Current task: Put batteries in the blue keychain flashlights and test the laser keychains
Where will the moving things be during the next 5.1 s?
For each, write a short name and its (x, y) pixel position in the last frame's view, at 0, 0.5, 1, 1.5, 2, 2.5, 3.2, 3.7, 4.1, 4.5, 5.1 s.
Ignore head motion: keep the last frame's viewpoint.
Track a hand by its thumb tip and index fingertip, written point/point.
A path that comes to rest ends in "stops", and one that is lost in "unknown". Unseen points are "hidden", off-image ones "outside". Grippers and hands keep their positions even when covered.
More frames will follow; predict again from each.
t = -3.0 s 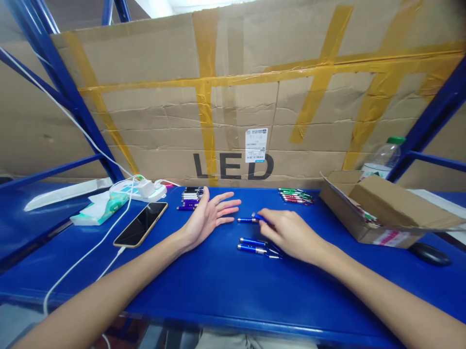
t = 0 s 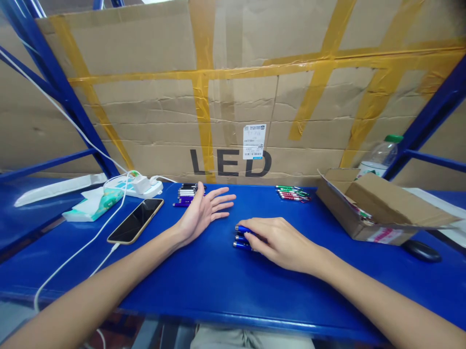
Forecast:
blue keychain flashlight: (245, 230) (254, 214) (254, 212) (255, 211) (255, 215) (254, 218) (251, 222) (251, 230) (246, 231) stops
left hand: (203, 180)/(232, 187) (204, 180)/(232, 188) (204, 182)/(233, 189) (203, 182)/(234, 190) (202, 181)/(232, 189) (203, 180)/(232, 188) (203, 179)/(232, 187) (247, 255)/(251, 221) (245, 248)/(247, 230) stops
right hand: (246, 235)/(237, 234) (254, 217)/(246, 217) (254, 216)/(247, 214) (256, 214)/(249, 213) (256, 220)/(250, 220) (253, 222)/(248, 223) (252, 225)/(247, 220) (257, 221)/(260, 227) (250, 246)/(255, 234) (259, 247)/(258, 233) (259, 233)/(262, 231)

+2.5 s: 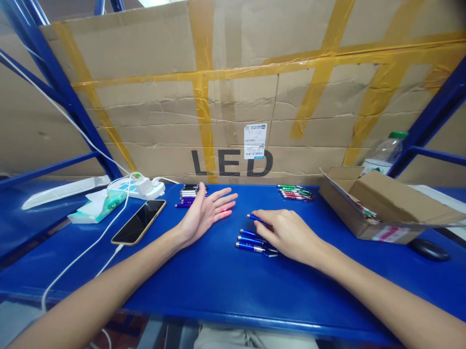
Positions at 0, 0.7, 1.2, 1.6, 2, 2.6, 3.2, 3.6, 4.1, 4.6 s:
blue keychain flashlight: (250, 234) (250, 234) (250, 234) (249, 236) (249, 236) (246, 236) (246, 236) (246, 236) (246, 236) (239, 233)
blue keychain flashlight: (256, 217) (253, 222) (253, 230) (248, 231) (247, 231) (246, 231) (246, 231) (246, 231) (246, 231) (240, 229)
bunch of blue keychain flashlights: (250, 243) (250, 243) (250, 243) (250, 242) (250, 242) (247, 243) (247, 243) (247, 243) (247, 243) (239, 239)
left hand: (205, 181)/(234, 188) (204, 180)/(233, 187) (249, 255)/(253, 221) (247, 248)/(249, 230) (246, 247)/(246, 229) (245, 248)/(247, 229) (243, 249)/(246, 226) (246, 249)/(251, 228) (254, 249)/(256, 230) (246, 250)/(250, 228)
right hand: (255, 221)/(250, 223) (254, 224)/(249, 220) (259, 221)/(262, 226) (252, 245)/(257, 233) (261, 247)/(260, 233) (261, 233)/(264, 231) (273, 209)/(279, 212) (303, 194)/(297, 192) (293, 199)/(288, 196) (295, 196)/(290, 196)

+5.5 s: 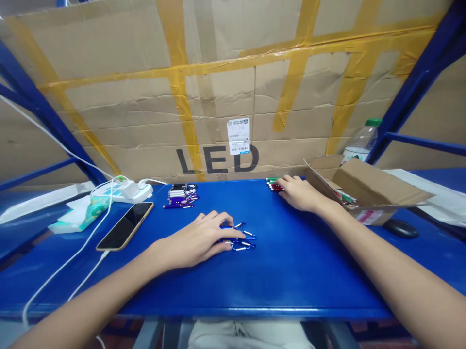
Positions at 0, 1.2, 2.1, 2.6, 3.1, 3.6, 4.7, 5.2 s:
bunch of blue keychain flashlights: (234, 240) (175, 216) (166, 215) stops
red laser keychain: (277, 189) (277, 189) (247, 212) (229, 228) (225, 227) (228, 215) (280, 228) (245, 215)
red laser keychain: hidden (275, 188) (246, 210) (228, 225) (224, 230) stops
red laser keychain: hidden (275, 186) (246, 207) (230, 222) stops
left hand: (231, 246)/(246, 238) (176, 218)/(184, 211) (232, 228)/(230, 210) (232, 235)/(231, 223) (218, 196)/(226, 198) (203, 183)/(218, 188) (166, 204)/(191, 202) (202, 180)/(218, 190)
right hand: (280, 191)/(277, 190) (283, 191)/(281, 190) (251, 212)/(253, 210) (238, 233)/(243, 227) (236, 233)/(240, 235) (237, 220)/(232, 218) (288, 232)/(282, 228) (252, 212)/(256, 219)

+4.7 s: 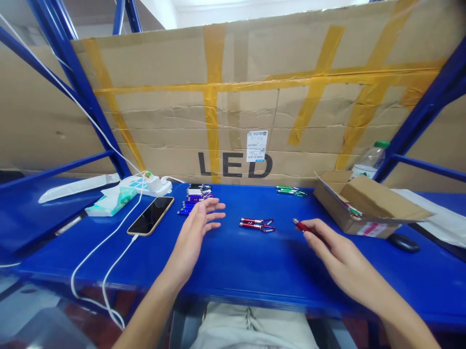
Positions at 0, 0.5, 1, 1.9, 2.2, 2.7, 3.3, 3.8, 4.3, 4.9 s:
red laser keychain: (301, 226) (270, 214) (261, 208) (250, 218) (259, 216) (254, 217) (260, 211) (256, 218) (252, 224) (253, 232)
left hand: (205, 199)/(219, 201) (231, 183)/(240, 192) (224, 180)/(241, 189) (220, 178)/(240, 187) (219, 178)/(240, 187) (219, 179)/(241, 189) (217, 178)/(240, 187) (218, 179)/(240, 188) stops
right hand: (303, 234)/(296, 231) (271, 215)/(273, 221) (262, 211)/(262, 215) (252, 221)/(253, 223) (258, 218)/(259, 220) (255, 219)/(256, 223) (260, 216)/(256, 215) (256, 222)/(252, 223) (254, 228)/(250, 230) (253, 236)/(250, 238)

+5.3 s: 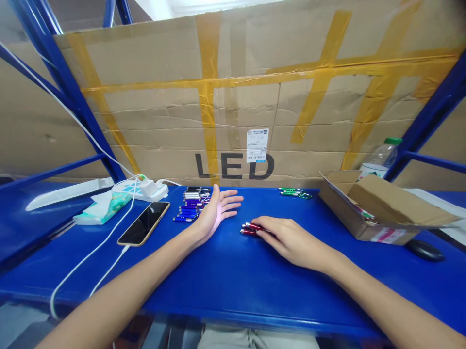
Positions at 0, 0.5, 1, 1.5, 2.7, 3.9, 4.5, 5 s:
red laser keychain: (255, 226) (258, 223) (254, 248) (255, 253) stops
red laser keychain: (250, 233) (250, 233) (250, 233) (250, 231) (259, 225) (259, 224) stops
right hand: (258, 230)/(249, 231) (259, 227)/(253, 229) (253, 253)/(257, 252) (255, 230)/(256, 235) (258, 227)/(255, 231) (259, 227)/(255, 230) (259, 228)/(252, 227) (259, 228)/(252, 228)

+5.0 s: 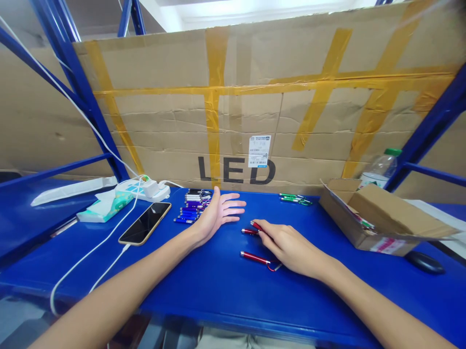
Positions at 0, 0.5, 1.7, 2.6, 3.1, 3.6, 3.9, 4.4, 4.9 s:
red laser keychain: (258, 226) (258, 228) (254, 250) stops
red laser keychain: (250, 232) (250, 232) (254, 227) (259, 224) (263, 221) stops
right hand: (260, 233)/(252, 232) (258, 233)/(251, 235) (258, 228)/(258, 231) (260, 228)/(258, 234) (261, 225)/(261, 231) (263, 223)/(263, 230) (262, 224)/(260, 230) (264, 221)/(264, 228) (262, 225)/(260, 229)

